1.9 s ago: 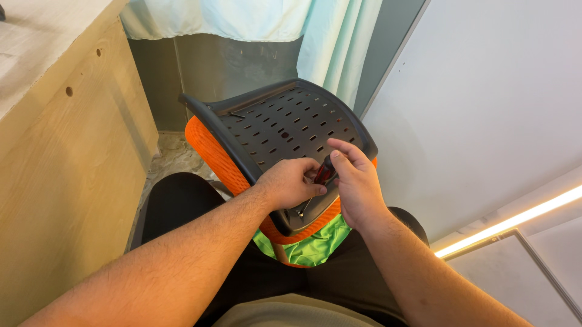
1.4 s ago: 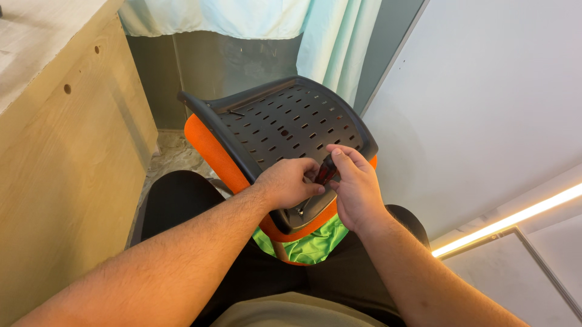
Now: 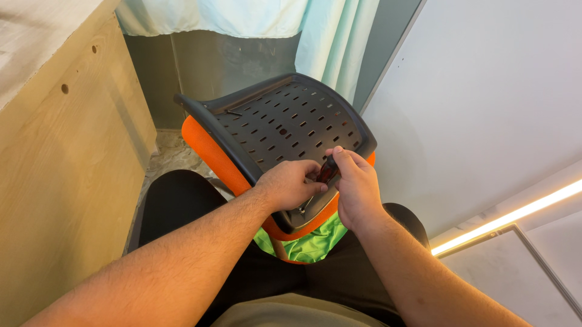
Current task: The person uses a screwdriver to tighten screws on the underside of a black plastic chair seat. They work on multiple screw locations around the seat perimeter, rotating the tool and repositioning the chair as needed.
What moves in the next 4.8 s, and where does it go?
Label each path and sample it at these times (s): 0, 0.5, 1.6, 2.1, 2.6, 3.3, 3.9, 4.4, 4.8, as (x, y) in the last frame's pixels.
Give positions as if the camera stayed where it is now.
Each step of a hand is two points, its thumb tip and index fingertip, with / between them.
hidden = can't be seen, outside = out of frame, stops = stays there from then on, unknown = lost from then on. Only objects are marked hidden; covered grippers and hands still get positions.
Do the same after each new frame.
right hand: (340, 148)/(329, 152) (344, 147)/(335, 149) (335, 149)/(332, 145) (332, 150)/(333, 143) (337, 145)/(332, 143) (340, 151)/(333, 143) (337, 150)/(328, 143) (340, 149)/(332, 144) (336, 149)/(333, 141)

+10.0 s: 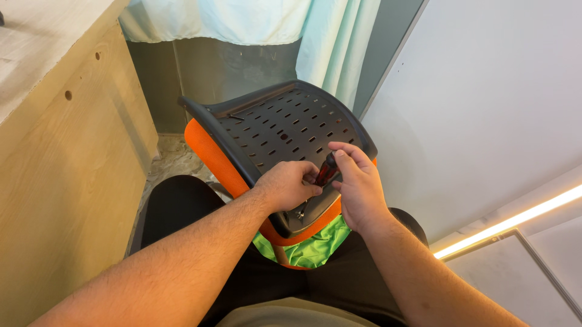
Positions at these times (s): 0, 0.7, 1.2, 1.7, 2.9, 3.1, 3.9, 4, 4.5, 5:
red and black screwdriver: (326, 173) (323, 172) (324, 174) (325, 175) (321, 175) (323, 174) (313, 178) (313, 173) (301, 177) (303, 179)
left hand: (321, 193)/(318, 178) (320, 194)/(317, 178) (320, 195)/(317, 180) (318, 196)/(313, 182) (319, 200)/(312, 183) (317, 201)/(311, 189) (317, 195)/(305, 188) (318, 192)/(306, 185) (311, 183)/(302, 181) (313, 186)/(303, 184)
right hand: (341, 153)/(331, 148) (338, 154)/(335, 146) (337, 154)/(332, 145) (333, 152)/(329, 143) (335, 156)/(329, 144) (340, 155)/(323, 149) (299, 210)/(304, 212) (299, 209)/(303, 210) (298, 210)/(299, 206) (297, 208)/(298, 205)

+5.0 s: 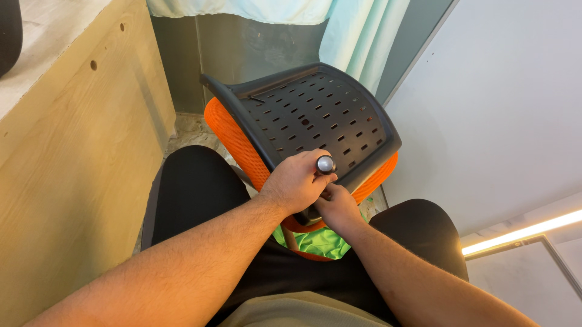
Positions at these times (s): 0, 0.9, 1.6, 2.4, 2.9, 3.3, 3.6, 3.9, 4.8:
red and black screwdriver: (325, 168) (328, 171) (316, 154) (318, 157) (316, 156) (311, 150) (305, 149) (296, 146) (283, 145)
left hand: (334, 176)/(324, 174) (337, 179)/(328, 175) (333, 168)/(323, 164) (334, 171)/(324, 168) (333, 170)/(323, 163) (327, 161)/(319, 154) (325, 159)/(316, 152) (317, 157)/(308, 151) (305, 156)/(296, 155)
right hand: (314, 198)/(314, 195) (320, 206)/(320, 204) (324, 186)/(323, 175) (324, 191)/(326, 187) (320, 191)/(321, 184) (324, 180)/(327, 176) (318, 193)/(313, 192) (318, 195)/(313, 193) (310, 201)/(304, 200)

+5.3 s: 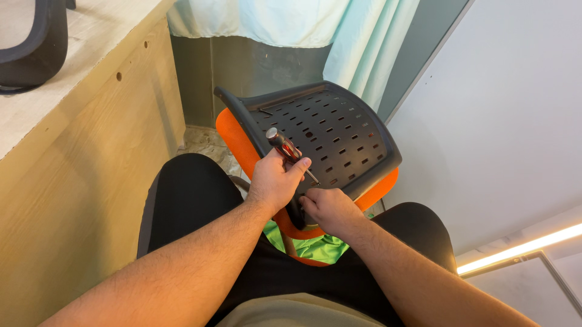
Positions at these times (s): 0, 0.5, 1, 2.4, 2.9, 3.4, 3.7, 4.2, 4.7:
red and black screwdriver: (289, 150) (298, 157) (335, 169) (351, 159) (342, 158) (340, 163) (343, 161) (351, 155) (347, 158)
left hand: (308, 161)/(300, 159) (314, 169)/(306, 163) (317, 202)/(305, 188) (311, 207)/(307, 204) (307, 208)/(304, 209) (310, 208)/(310, 204) (337, 196)/(331, 171) (343, 178)/(344, 167) (339, 180)/(337, 170)
right hand: (301, 199)/(308, 207) (327, 172)/(330, 178) (329, 172)/(332, 159) (366, 145)/(373, 121) (354, 144)/(358, 118) (348, 140)/(349, 119) (348, 138)/(350, 117) (375, 131)/(363, 121) (363, 131)/(363, 129)

